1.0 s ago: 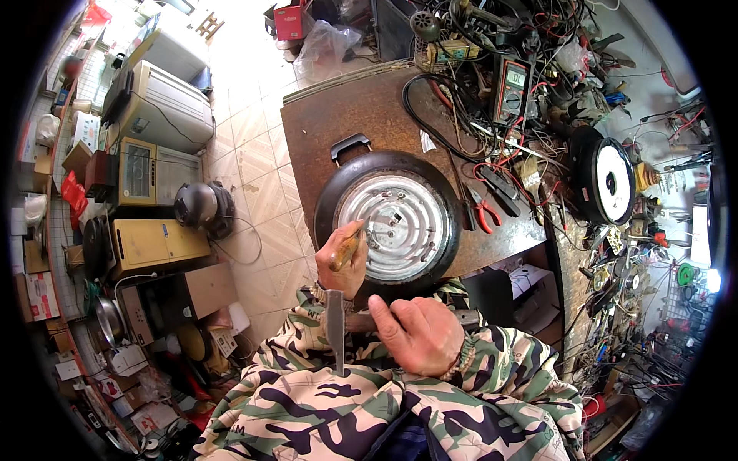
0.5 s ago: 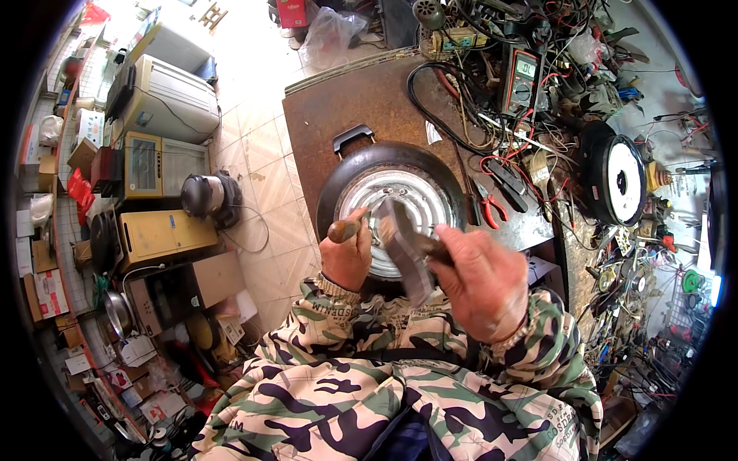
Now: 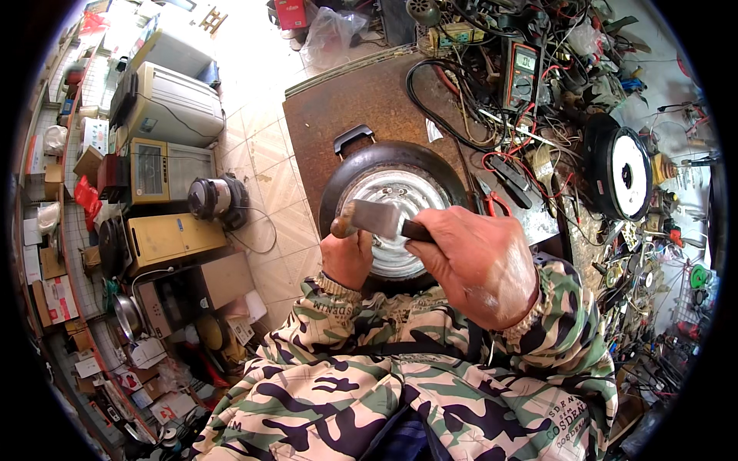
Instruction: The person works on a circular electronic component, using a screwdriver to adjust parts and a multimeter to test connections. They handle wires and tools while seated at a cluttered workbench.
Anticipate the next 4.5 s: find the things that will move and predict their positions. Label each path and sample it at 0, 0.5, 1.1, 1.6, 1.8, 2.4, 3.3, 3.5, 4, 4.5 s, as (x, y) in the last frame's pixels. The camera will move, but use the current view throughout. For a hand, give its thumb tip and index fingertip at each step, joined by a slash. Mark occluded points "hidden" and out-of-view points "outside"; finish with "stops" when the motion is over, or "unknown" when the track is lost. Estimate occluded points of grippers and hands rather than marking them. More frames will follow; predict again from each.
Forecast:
steel hammer with dark wooden handle: (394, 225) (358, 230) (352, 230) (352, 225) (451, 143) (469, 254) (400, 239) (360, 232) (428, 204) (440, 229)
wooden-handled scraper: (345, 224) (359, 215) (350, 217) (342, 218) (338, 219) (328, 229) (347, 228) stops
left hand: (365, 226)/(364, 214) (369, 226)/(371, 209) (369, 232)/(368, 214) (366, 224)/(366, 210) (355, 219)/(357, 209) (349, 223)/(352, 214) (368, 227)/(366, 211) (371, 230)/(371, 211) (361, 221)/(363, 212) (361, 224)/(361, 212)
right hand: (420, 251)/(422, 223) (400, 251)/(405, 229) (395, 250)/(393, 219) (398, 240)/(399, 208) (450, 192)/(454, 161) (469, 273)/(471, 265) (415, 259)/(420, 225) (393, 261)/(391, 217) (424, 237)/(431, 201) (443, 253)/(450, 227)

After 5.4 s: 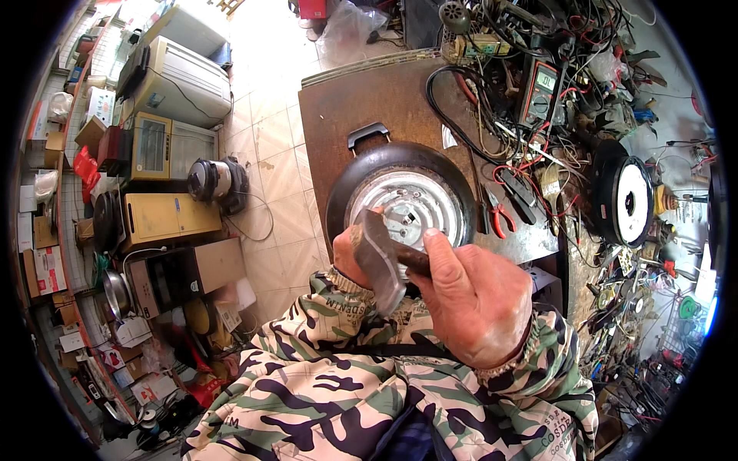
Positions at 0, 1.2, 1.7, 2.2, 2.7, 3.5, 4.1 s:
steel hammer with dark wooden handle: (395, 256) (461, 279) (526, 281) (574, 264) (578, 265) hidden hidden
wooden-handled scraper: hidden (334, 222) (326, 218) (299, 221) (334, 198) (614, 238) (640, 228)
left hand: (381, 233)/(380, 212) (353, 218)/(362, 210) (344, 212)/(354, 206) (312, 213)/(320, 209) (356, 186)/(361, 178) (597, 254)/(595, 247) (580, 203)/(576, 198)
right hand: (421, 268)/(427, 229) (462, 296)/(469, 283) (522, 298)/(532, 289) (576, 282)/(582, 278) (576, 284)/(584, 279) (626, 240)/(622, 238) (633, 241)/(636, 240)

